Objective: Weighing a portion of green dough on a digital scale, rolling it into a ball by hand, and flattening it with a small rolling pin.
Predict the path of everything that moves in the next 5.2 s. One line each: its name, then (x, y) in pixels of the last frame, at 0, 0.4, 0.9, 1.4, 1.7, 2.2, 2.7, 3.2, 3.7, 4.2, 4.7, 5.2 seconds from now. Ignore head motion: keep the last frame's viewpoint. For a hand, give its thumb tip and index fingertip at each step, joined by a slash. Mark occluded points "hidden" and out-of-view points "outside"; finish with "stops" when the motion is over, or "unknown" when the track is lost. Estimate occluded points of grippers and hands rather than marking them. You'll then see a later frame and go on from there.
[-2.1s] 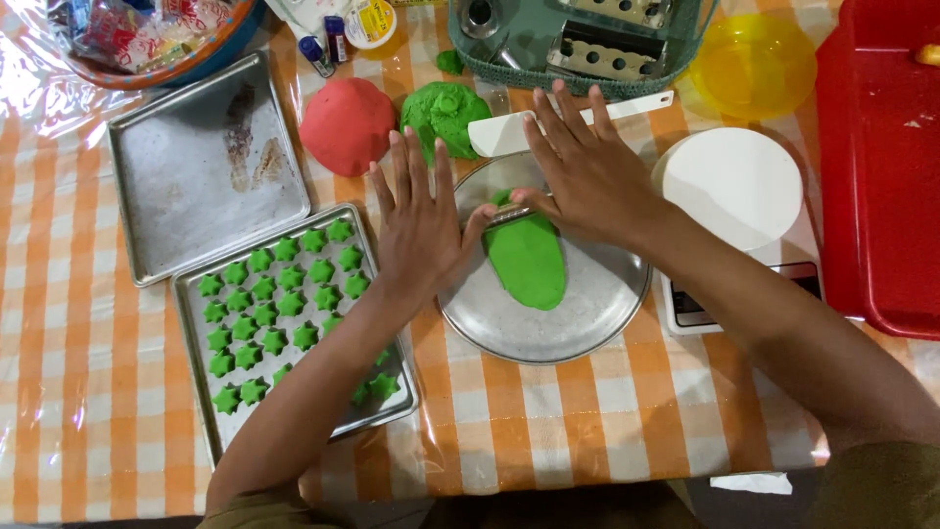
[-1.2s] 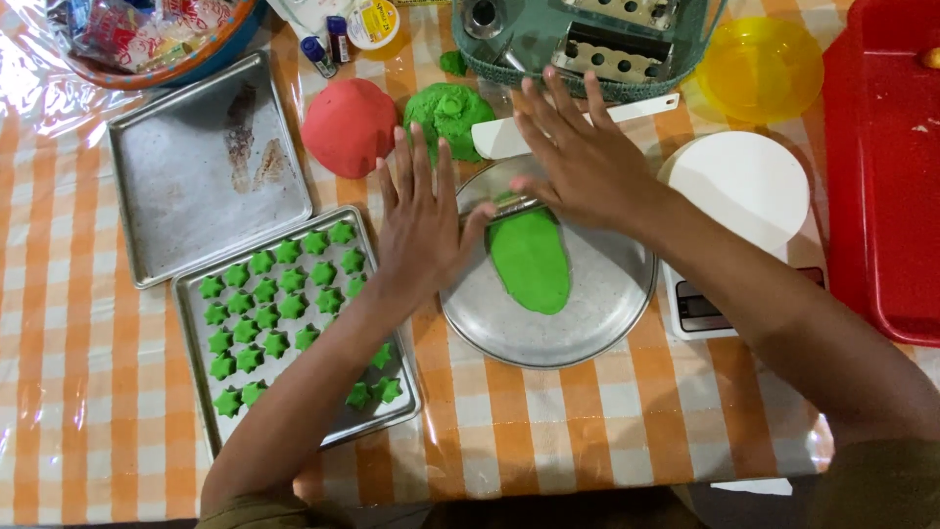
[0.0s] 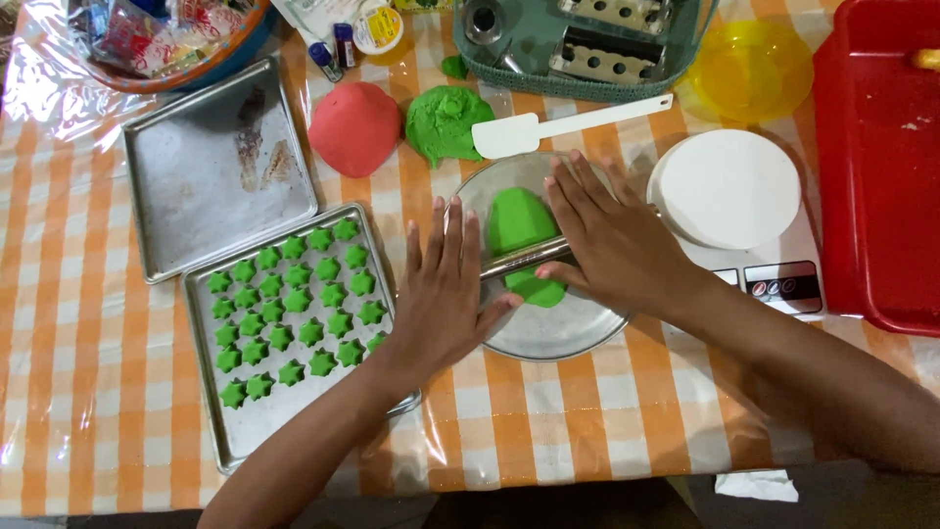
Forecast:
steel rolling pin: (529, 256) (539, 284) (544, 293) (524, 246) (521, 234) (517, 224) (510, 200) (522, 236) (536, 272) (536, 276) (548, 299) (524, 252)
left hand: (523, 303)/(476, 216) (535, 365)/(494, 269) (546, 393)/(505, 289) (516, 265)/(472, 189) (511, 239)/(458, 151) (512, 255)/(458, 176) (486, 194)/(432, 122) (513, 283)/(467, 210) (536, 396)/(495, 293) (528, 347)/(484, 250) (540, 393)/(500, 287) (512, 258)/(459, 181)
right hand: (535, 277)/(545, 182) (564, 346)/(567, 236) (574, 365)/(580, 258) (531, 251)/(544, 155) (526, 213)/(535, 126) (526, 226)/(540, 136) (506, 175)/(517, 89) (535, 281)/(544, 172) (581, 364)/(577, 253) (560, 319)/(569, 214) (577, 371)/(588, 262) (537, 256)/(551, 163)

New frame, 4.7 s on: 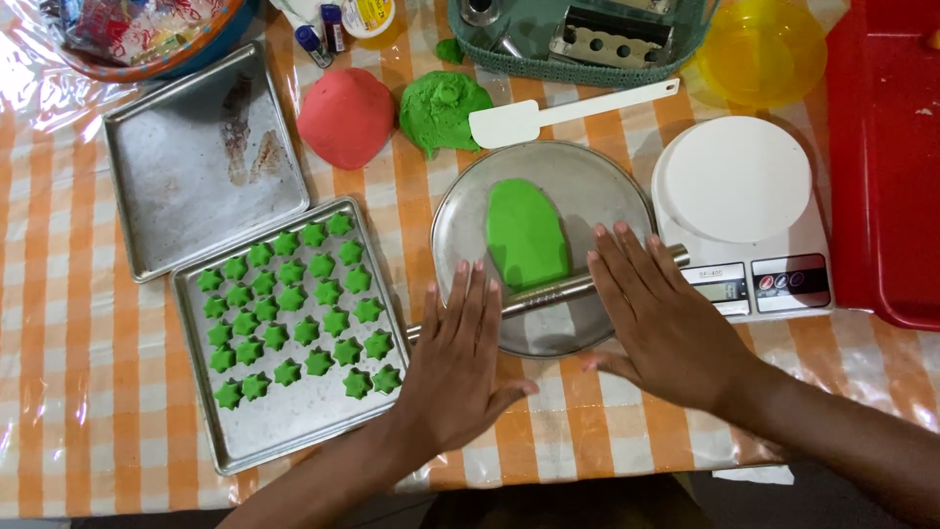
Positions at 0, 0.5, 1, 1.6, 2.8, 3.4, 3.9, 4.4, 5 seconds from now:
steel rolling pin: (548, 294) (523, 245) (524, 234) (511, 202) (535, 260) (536, 273) (548, 295) (523, 250) (523, 234)
left hand: (541, 390)/(498, 283) (511, 252)/(455, 172) (518, 285)/(464, 201) (491, 200)/(430, 132) (529, 371)/(489, 271) (523, 341)/(474, 246) (538, 393)/(490, 289) (498, 267)/(448, 188) (515, 296)/(466, 207)
right hand: (578, 367)/(590, 255) (536, 249)/(550, 151) (548, 275)/(561, 170) (518, 189)/(530, 98) (578, 343)/(578, 232) (561, 326)/(566, 216) (582, 377)/(587, 265) (531, 253)/(539, 158) (546, 260)/(556, 159)

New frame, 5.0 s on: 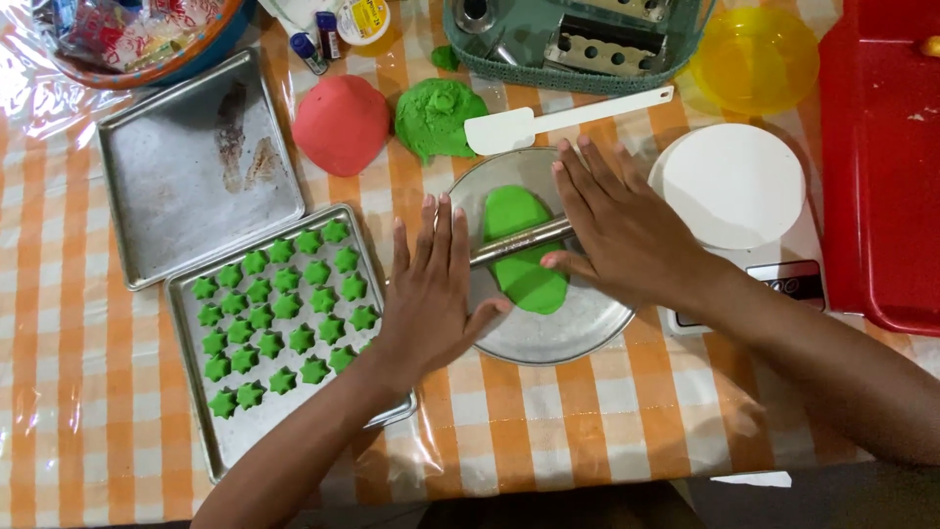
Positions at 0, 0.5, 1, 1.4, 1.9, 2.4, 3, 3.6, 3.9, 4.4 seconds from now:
steel rolling pin: (520, 241) (503, 203) (497, 198) (517, 234) (528, 264) (523, 270) (545, 300) (510, 249) (512, 243) (511, 224)
left hand: (512, 304)/(462, 214) (473, 199)/(418, 123) (459, 183)/(417, 111) (508, 289)/(462, 200) (529, 379)/(480, 272) (507, 313)/(458, 223) (545, 393)/(490, 288) (486, 237)/(427, 166) (489, 243)/(427, 167) (502, 250)/(443, 180)
right hand: (543, 267)/(552, 166) (504, 168)/(513, 75) (496, 145)/(502, 73) (531, 260)/(535, 163) (576, 353)/(578, 237) (547, 294)/(553, 194) (579, 366)/(584, 260) (521, 235)/(528, 143) (520, 229)/(530, 141) (525, 228)/(542, 144)

